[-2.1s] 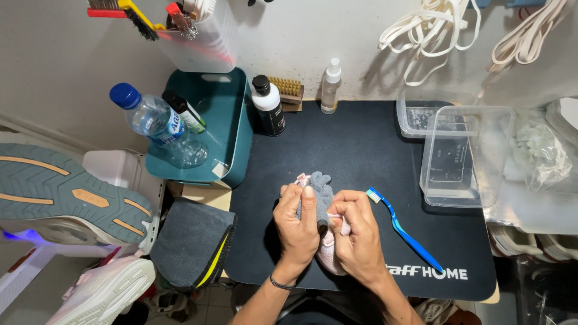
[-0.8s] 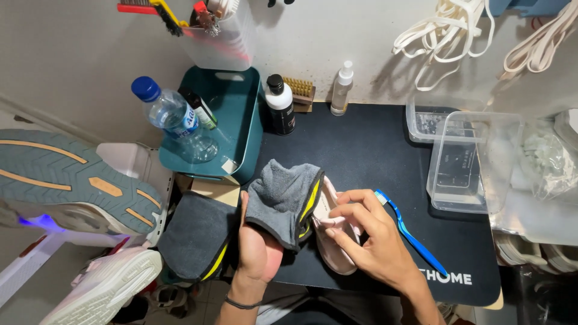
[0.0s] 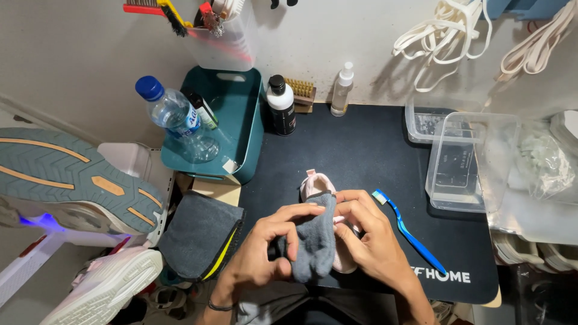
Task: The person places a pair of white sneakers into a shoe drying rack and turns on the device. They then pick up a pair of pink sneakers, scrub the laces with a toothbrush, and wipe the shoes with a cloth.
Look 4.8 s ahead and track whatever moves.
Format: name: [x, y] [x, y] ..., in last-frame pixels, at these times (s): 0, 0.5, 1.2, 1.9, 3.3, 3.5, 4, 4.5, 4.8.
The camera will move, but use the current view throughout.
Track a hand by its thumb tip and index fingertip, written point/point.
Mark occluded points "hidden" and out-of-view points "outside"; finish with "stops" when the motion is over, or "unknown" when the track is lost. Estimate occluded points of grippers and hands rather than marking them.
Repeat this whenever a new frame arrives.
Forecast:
small pink sneaker: [332, 221] [326, 205] [335, 222] [326, 219] [325, 225] [327, 225] [325, 224] [329, 227] [329, 230]
grey and yellow microfiber cloth: [312, 239] [331, 245] [316, 230] [293, 231] [289, 207] [293, 207] [291, 215] [299, 205] [303, 200]
left hand: [288, 253]/[290, 258] [333, 219]/[322, 216] [305, 195]/[319, 204] [279, 214]/[284, 190] [284, 213]/[288, 206] [289, 218]/[277, 208] [297, 216]/[295, 205] [310, 217]/[311, 214] [321, 221]/[319, 213]

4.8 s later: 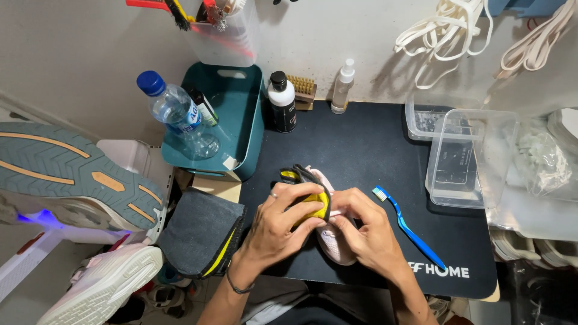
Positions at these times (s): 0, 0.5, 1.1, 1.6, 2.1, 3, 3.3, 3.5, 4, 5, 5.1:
small pink sneaker: [331, 224] [333, 224] [334, 225] [335, 224] [337, 224] [337, 212] [336, 208] [333, 208] [329, 207] [362, 177] [367, 176]
grey and yellow microfiber cloth: [305, 194] [304, 188] [303, 187] [303, 187] [308, 188] [305, 194] [305, 193] [301, 196] [285, 212] [283, 232] [283, 232]
left hand: [324, 215]/[322, 207] [324, 204]/[325, 209] [331, 205]/[329, 211] [333, 206]/[329, 209] [334, 207]/[338, 201] [341, 193]/[340, 208] [335, 186]/[338, 206] [310, 181]/[321, 198] [295, 182]/[293, 188] [375, 145]/[373, 138] [381, 143]/[380, 138]
right hand: [334, 216]/[333, 211] [334, 215]/[335, 212] [337, 211]/[339, 211] [340, 209]/[342, 215] [345, 209]/[345, 214] [345, 208]/[344, 210] [344, 207]/[343, 206] [347, 206]/[346, 207] [346, 206]/[344, 195] [399, 146]/[396, 141] [404, 144]/[400, 137]

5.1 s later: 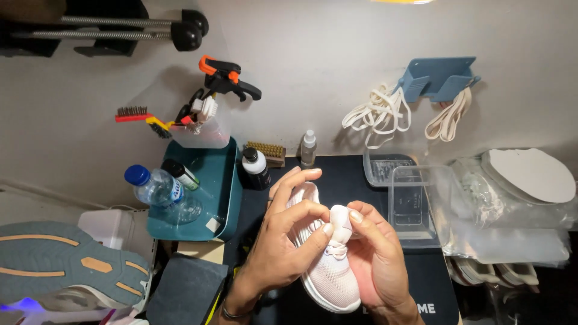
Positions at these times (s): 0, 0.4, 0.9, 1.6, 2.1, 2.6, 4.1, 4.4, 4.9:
small pink sneaker: [325, 251] [333, 247] [328, 249] [302, 258] [303, 256] [302, 257] [240, 306] outside outside
left hand: [329, 229]/[329, 225] [333, 224]/[332, 224] [330, 223]/[330, 223] [293, 251]/[297, 253] [308, 266]/[302, 254] [302, 256]/[291, 247] [156, 307]/[186, 249] outside outside
right hand: [353, 215]/[350, 209] [364, 211]/[360, 208] [359, 213]/[356, 210] [315, 251]/[313, 239] [318, 262]/[312, 245] [311, 249]/[312, 239] [258, 284]/[257, 278] outside outside

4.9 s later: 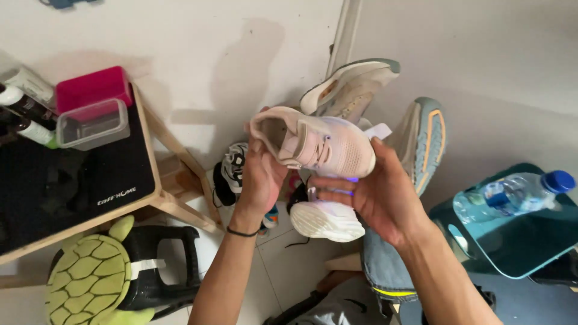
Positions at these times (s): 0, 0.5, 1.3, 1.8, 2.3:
small pink sneaker: [314, 144] [266, 111] [236, 150] [248, 149] [263, 145]
left hand: [259, 135]/[274, 108] [234, 136]/[243, 129] [219, 137]/[248, 129] [211, 147]/[249, 137] [241, 141]/[256, 134]
right hand: [374, 137]/[334, 138] [267, 116]/[269, 91] [226, 156]/[239, 134] [252, 115]/[256, 124] [296, 147]/[291, 132]

